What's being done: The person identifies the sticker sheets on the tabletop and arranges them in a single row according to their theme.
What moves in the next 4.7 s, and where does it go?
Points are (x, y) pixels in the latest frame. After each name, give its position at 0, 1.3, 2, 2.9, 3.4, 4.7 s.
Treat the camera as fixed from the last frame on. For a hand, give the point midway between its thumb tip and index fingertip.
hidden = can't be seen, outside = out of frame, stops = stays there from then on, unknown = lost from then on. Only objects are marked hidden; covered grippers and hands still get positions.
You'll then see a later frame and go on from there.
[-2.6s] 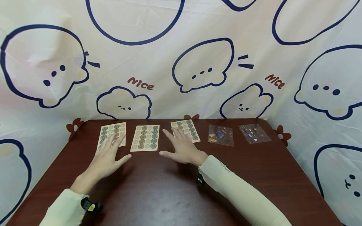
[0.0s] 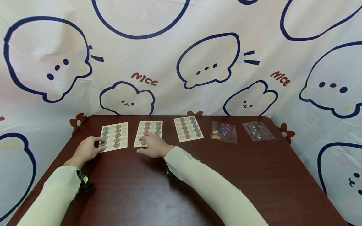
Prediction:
cream sheet of round stickers: (114, 137) (115, 155) stops
left hand: (101, 144) (102, 156) (102, 158) (103, 158) (103, 158) (101, 155)
right hand: (134, 145) (123, 155) (124, 157) (125, 157) (123, 158) (122, 154)

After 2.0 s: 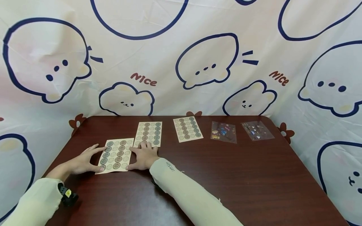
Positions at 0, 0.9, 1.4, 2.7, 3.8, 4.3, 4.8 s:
cream sheet of round stickers: (115, 156) (116, 155) (116, 154) (115, 157) (118, 162) (121, 167) (123, 172)
left hand: (102, 158) (103, 159) (102, 159) (100, 156) (105, 158) (108, 163) (110, 168)
right hand: (123, 158) (124, 157) (122, 158) (121, 154) (127, 158) (129, 164) (131, 169)

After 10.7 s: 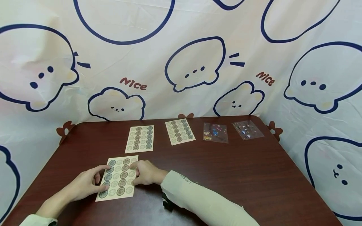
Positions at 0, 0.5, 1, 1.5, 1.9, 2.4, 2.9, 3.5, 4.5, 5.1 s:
right hand: (127, 175) (127, 174) (133, 164) (139, 155) (144, 151) (146, 147) (147, 145) (150, 142) (147, 138) (146, 139)

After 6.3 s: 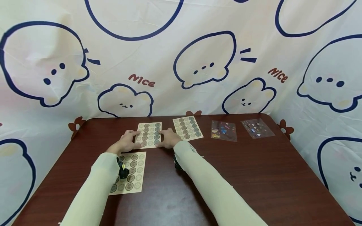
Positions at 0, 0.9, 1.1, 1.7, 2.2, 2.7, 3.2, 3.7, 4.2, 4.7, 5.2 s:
cream sheet of round stickers: (149, 135) (149, 135) (149, 135) (150, 134) (149, 134) (149, 135) (151, 137) (152, 138) (152, 139) (152, 141) (155, 144)

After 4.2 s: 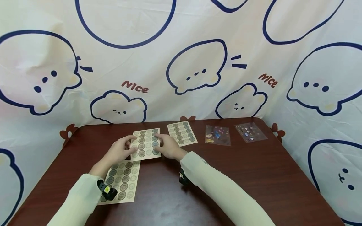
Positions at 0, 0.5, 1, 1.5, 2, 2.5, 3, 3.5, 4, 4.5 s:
cream sheet of round stickers: (145, 144) (146, 147) (148, 150) (151, 154) (153, 158) (155, 162) (156, 166) (157, 171) (158, 175) (158, 175)
left hand: (133, 143) (132, 145) (134, 149) (137, 153) (139, 156) (141, 160) (142, 165) (144, 169) (145, 174) (145, 176)
right hand: (150, 140) (150, 143) (152, 145) (155, 151) (157, 154) (159, 158) (160, 162) (162, 168) (163, 173) (162, 174)

